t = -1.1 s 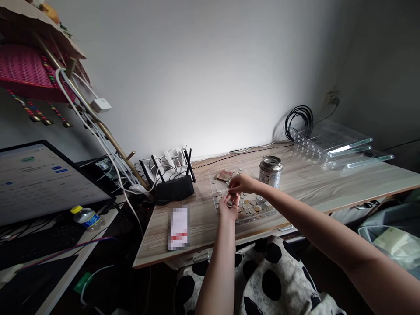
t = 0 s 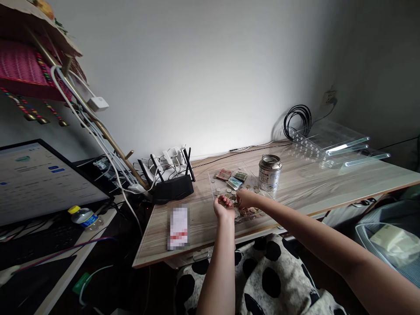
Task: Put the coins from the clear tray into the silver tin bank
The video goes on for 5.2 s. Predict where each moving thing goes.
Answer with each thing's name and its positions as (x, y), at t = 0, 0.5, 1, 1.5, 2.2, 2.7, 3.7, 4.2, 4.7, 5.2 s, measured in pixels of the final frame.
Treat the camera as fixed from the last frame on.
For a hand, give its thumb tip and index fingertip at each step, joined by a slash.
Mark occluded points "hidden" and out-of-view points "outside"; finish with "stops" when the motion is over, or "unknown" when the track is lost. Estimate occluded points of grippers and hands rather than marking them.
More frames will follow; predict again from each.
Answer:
right hand: (242, 208)/(240, 204) (234, 195)/(234, 193) (256, 211)/(254, 207) (254, 210)/(247, 205) (251, 211)/(248, 206) (247, 208)/(238, 204) (248, 202)/(246, 198) (249, 201)/(247, 199) unknown

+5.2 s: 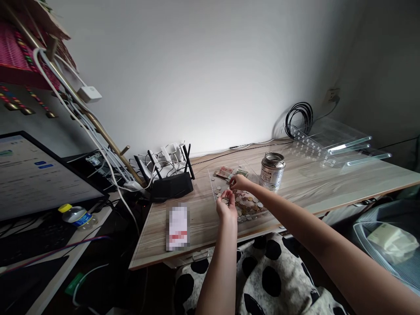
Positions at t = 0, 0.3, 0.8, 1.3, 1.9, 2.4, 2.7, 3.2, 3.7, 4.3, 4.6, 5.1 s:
handful of coins: (226, 201) (226, 200) (230, 200) (231, 202) (235, 202) (237, 202) stops
left hand: (222, 196)/(224, 193) (222, 196)/(224, 192) (228, 194)/(229, 192) (229, 195)/(231, 196) (234, 192)/(238, 196) (238, 195)/(242, 195) (239, 195)/(241, 194) (240, 194)/(244, 195) (241, 196)/(241, 194) (240, 197)/(242, 194) (241, 196)/(241, 194) (240, 194)/(240, 193)
right hand: (233, 189)/(231, 184) (232, 192)/(230, 189) (230, 195)/(230, 195) (278, 154)/(277, 155) (280, 157)/(276, 158) (254, 176)/(251, 177) (245, 194)/(243, 194) (283, 152)/(279, 152) (262, 170)/(257, 167) (279, 155)/(275, 154) (278, 157)/(273, 156) (244, 192)/(244, 194)

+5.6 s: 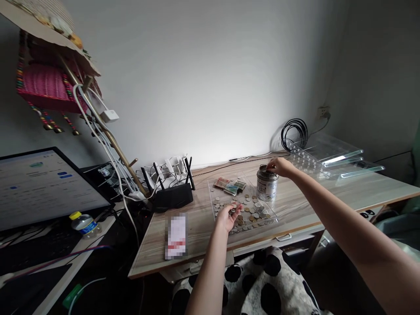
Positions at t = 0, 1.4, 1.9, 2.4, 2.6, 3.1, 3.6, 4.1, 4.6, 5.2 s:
coin: hidden hidden (236, 202) (269, 168) (265, 168) hidden hidden hidden hidden hidden
right hand: (270, 169)/(268, 170) (267, 168)/(265, 166) (237, 200)/(237, 201) (269, 170)/(268, 170) (267, 169)/(265, 169) (239, 207)/(235, 207) (271, 168)/(267, 169) (237, 208)/(235, 207) (271, 168)/(269, 169) (251, 185)/(247, 184)

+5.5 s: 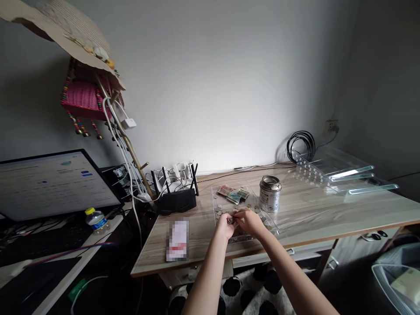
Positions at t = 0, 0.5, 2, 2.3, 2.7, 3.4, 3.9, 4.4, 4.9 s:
left hand: (233, 216)/(234, 211) (234, 216)/(234, 212) (229, 218)/(227, 210) (230, 211)/(230, 209) (230, 207)/(235, 211) (233, 218)/(234, 211) (233, 210)/(234, 208) (227, 212)/(228, 209) (224, 212)/(223, 209)
right hand: (238, 219)/(234, 218) (269, 188)/(266, 187) (266, 178)/(262, 177) (273, 178)/(270, 179) (261, 183)/(257, 182) (273, 179)/(269, 180) (240, 209)/(237, 206) (245, 211)/(244, 209) (239, 223)/(238, 222)

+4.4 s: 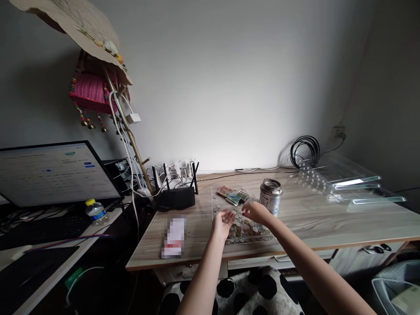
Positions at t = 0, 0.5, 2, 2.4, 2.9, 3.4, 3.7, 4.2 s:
left hand: (225, 213)/(226, 211) (222, 213)/(221, 210) (224, 207)/(233, 209) (227, 210)/(233, 209) (224, 208)/(230, 208) (226, 210)/(230, 208) (226, 211)/(230, 209) (241, 218)/(240, 212)
right hand: (244, 214)/(242, 212) (237, 226)/(235, 224) (233, 222)/(233, 223) (274, 183)/(274, 185) (253, 217)/(253, 216) (251, 225)/(251, 223) (266, 189)/(264, 187) (272, 183)/(269, 181)

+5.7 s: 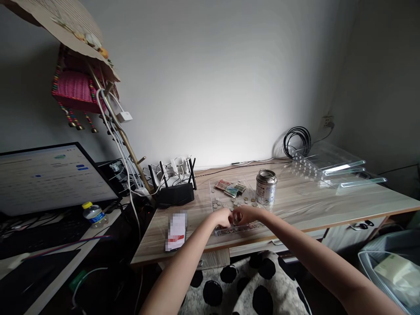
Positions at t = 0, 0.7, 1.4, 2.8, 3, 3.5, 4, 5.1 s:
small bunch of coins: hidden (230, 219) hidden (237, 205) (236, 205) (235, 203) (234, 208) (233, 208)
coin: hidden hidden hidden (247, 186) (266, 173) hidden hidden hidden
right hand: (241, 225)/(236, 221) (237, 223)/(236, 223) (235, 200)/(233, 201) (250, 188)/(249, 186) (266, 174)/(266, 174) (262, 175)/(260, 174) (252, 185)/(249, 183) (237, 205)/(235, 205)

